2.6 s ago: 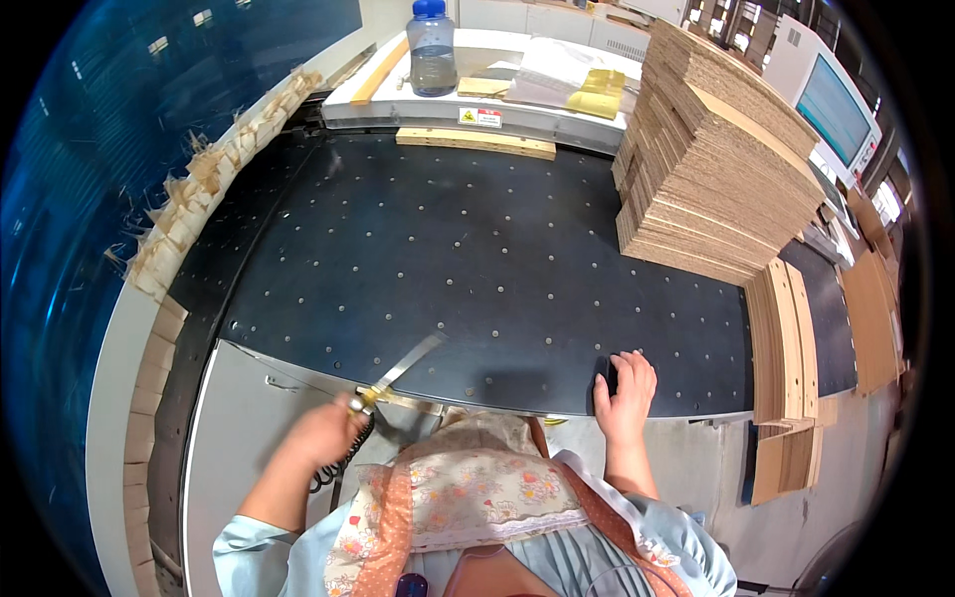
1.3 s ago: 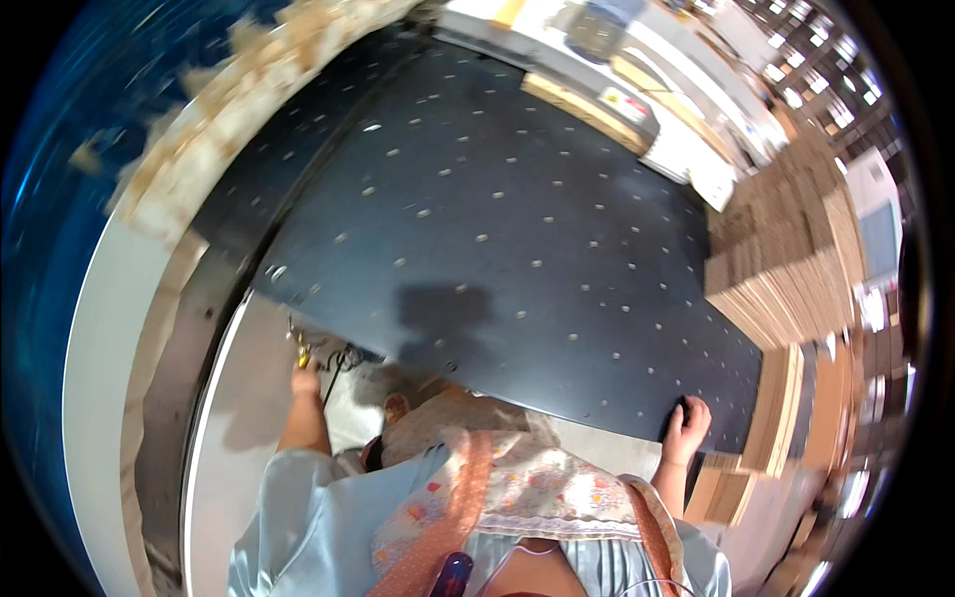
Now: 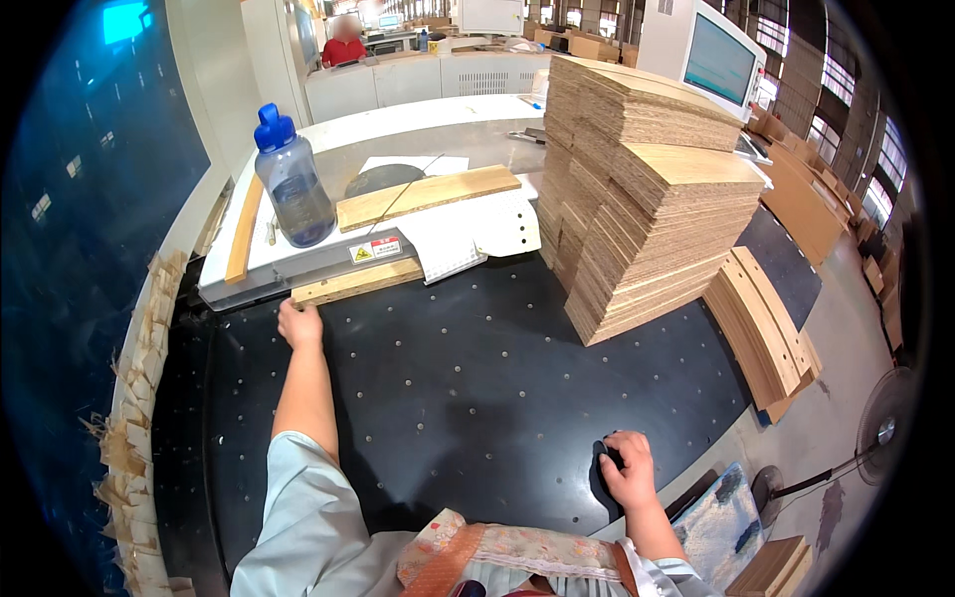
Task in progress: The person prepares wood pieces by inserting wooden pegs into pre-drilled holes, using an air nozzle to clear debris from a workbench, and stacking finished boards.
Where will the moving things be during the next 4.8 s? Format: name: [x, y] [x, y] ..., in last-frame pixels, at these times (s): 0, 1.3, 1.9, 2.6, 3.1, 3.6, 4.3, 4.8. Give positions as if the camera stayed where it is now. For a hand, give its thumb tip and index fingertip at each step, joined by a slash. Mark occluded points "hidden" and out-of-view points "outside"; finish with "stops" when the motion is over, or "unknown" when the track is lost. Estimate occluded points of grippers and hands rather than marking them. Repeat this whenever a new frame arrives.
wooden board with drilled holes: [358, 282] [350, 364] [478, 464] [479, 466] [481, 465] [436, 484] stops
plain oak-laminated board: [695, 164] [695, 164] [695, 164] [704, 174] [703, 174] [477, 370] [469, 478] [452, 475]
plain oak-laminated board: hidden hidden hidden [708, 190] [703, 192] [437, 419] [458, 491] [442, 489]
left hand: [311, 303]/[292, 298] [302, 437]/[278, 384] [394, 528]/[382, 472] [399, 531]/[383, 476] [396, 531]/[379, 469] [485, 479]/[391, 357] [465, 498]/[444, 431] [472, 497]/[462, 454]
right hand: [605, 458]/[610, 444] [600, 452]/[603, 444] [649, 277]/[671, 246] [675, 213]/[695, 172] [694, 201]/[690, 184] [510, 425]/[504, 415] [394, 481]/[396, 430] [394, 486]/[405, 423]

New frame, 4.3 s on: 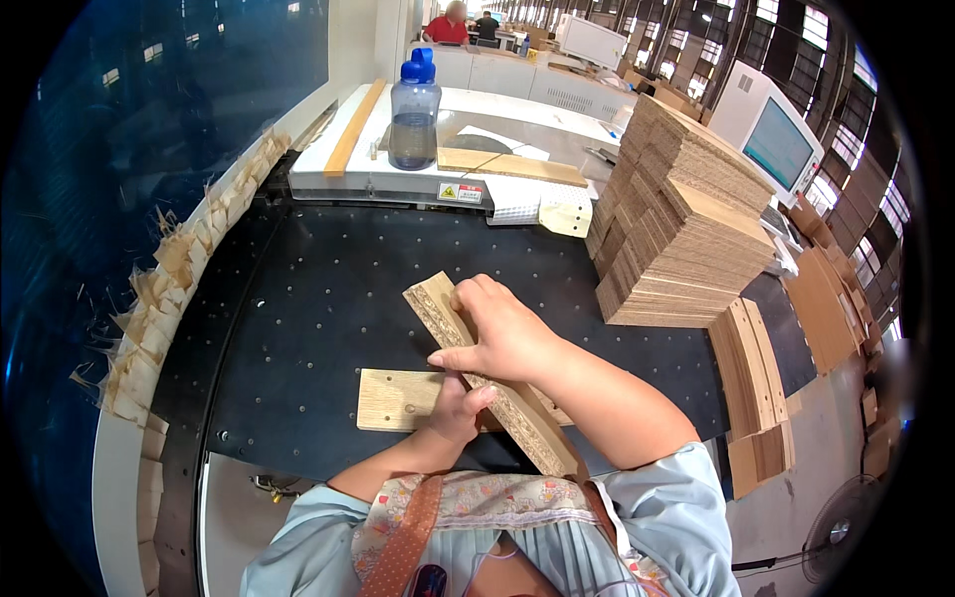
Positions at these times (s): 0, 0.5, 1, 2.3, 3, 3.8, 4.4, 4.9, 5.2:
plain oak-laminated board: [504, 373] [489, 375] [496, 390] [520, 395] [514, 379] [485, 377] [533, 358] [561, 352] [580, 349]
plain oak-laminated board: [491, 384] [473, 384] [481, 398] [493, 405] [490, 386] [468, 390] [469, 380] [472, 380] [464, 374]
left hand: [495, 391]/[489, 337] [494, 402]/[495, 365] [513, 390]/[503, 351] [543, 378]/[487, 329] [500, 378]/[497, 340] [494, 398]/[497, 363] [481, 410]/[486, 346] [455, 373]/[470, 329] [425, 351]/[448, 315]
right hand: [445, 353]/[465, 308] [438, 363]/[464, 315] [420, 345]/[424, 322] [424, 341]/[422, 325] [475, 367]/[473, 361] [536, 440]/[544, 361] [574, 440]/[563, 376] [605, 419]/[562, 391] [626, 419]/[571, 382]

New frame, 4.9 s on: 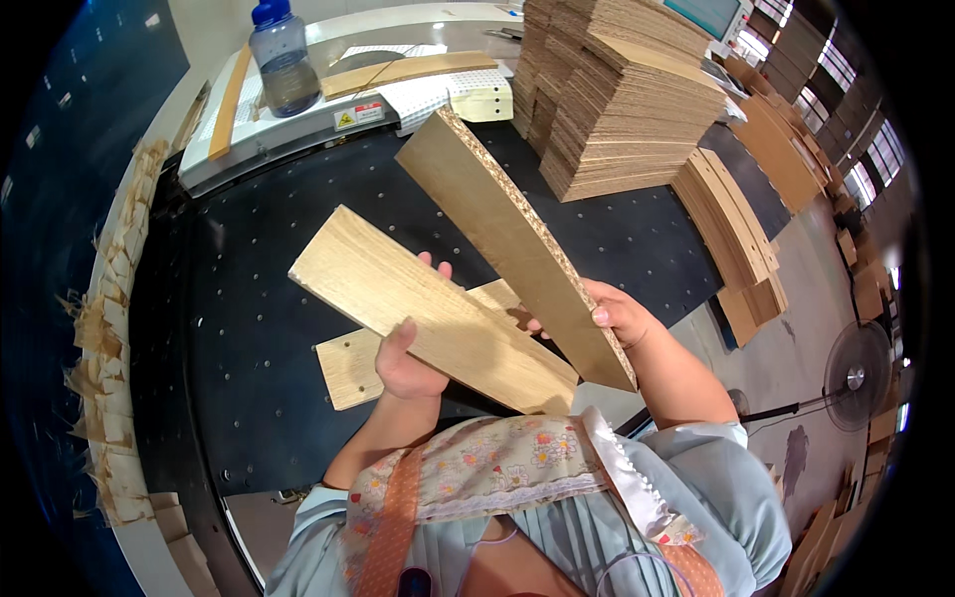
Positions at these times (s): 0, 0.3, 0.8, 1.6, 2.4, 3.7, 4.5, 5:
plain oak-laminated board: [522, 251] [546, 242] [600, 227] [494, 251] [457, 294] [540, 219] [599, 230] [436, 253]
plain oak-laminated board: [433, 316] [423, 313] [399, 304] [375, 318] [380, 328] [430, 299] [428, 286] [425, 283]
left hand: [410, 318]/[412, 259] [369, 305]/[382, 252] [308, 295]/[334, 251] [295, 291]/[334, 269] [310, 314]/[357, 257] [342, 281]/[405, 224] [326, 253]/[394, 202] [354, 261]/[411, 196]
right hand: [598, 316]/[538, 294] [622, 311]/[545, 281] [659, 303]/[588, 253] [593, 329]/[502, 301] [564, 351]/[465, 339] [537, 249]/[521, 275] [618, 241]/[554, 280] [495, 243]/[496, 254]

